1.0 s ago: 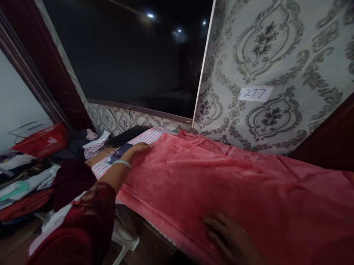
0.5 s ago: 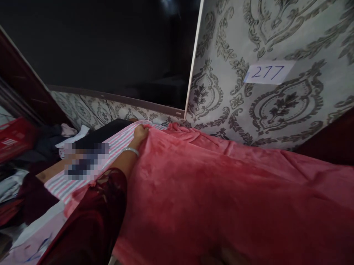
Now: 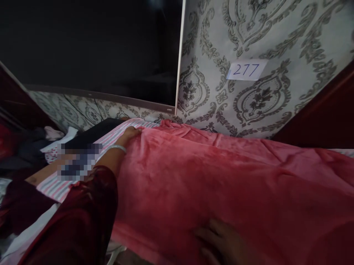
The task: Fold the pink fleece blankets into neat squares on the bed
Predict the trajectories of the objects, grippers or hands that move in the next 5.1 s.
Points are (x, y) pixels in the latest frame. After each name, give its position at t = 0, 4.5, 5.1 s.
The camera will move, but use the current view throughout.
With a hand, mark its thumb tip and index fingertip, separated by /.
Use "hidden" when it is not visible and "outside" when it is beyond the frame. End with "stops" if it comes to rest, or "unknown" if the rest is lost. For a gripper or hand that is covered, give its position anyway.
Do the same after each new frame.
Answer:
pink fleece blanket: (238, 202) (189, 182) (281, 198)
right hand: (203, 252)/(195, 232) (331, 217)/(328, 215) unknown

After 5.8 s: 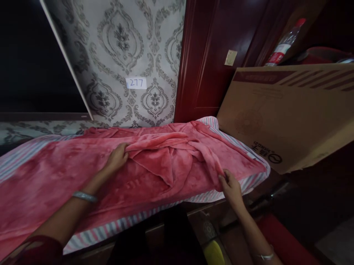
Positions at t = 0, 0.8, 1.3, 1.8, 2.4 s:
pink fleece blanket: (124, 173) (105, 180) (110, 175) (109, 176) (113, 176)
left hand: (129, 152)/(132, 146) (166, 177)/(166, 174) (168, 189)/(172, 185) (173, 197)/(173, 185) (164, 204)/(171, 197)
right hand: (216, 173)/(217, 173) (169, 181)/(172, 163) (176, 182)/(174, 172) (178, 183)/(176, 171) (190, 145)/(185, 141)

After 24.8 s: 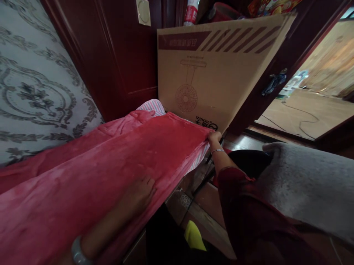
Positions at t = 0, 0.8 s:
pink fleece blanket: (88, 188) (75, 204)
left hand: (153, 187)/(152, 193) (155, 208)/(163, 185)
right hand: (204, 132)/(207, 131) (189, 138)/(191, 131)

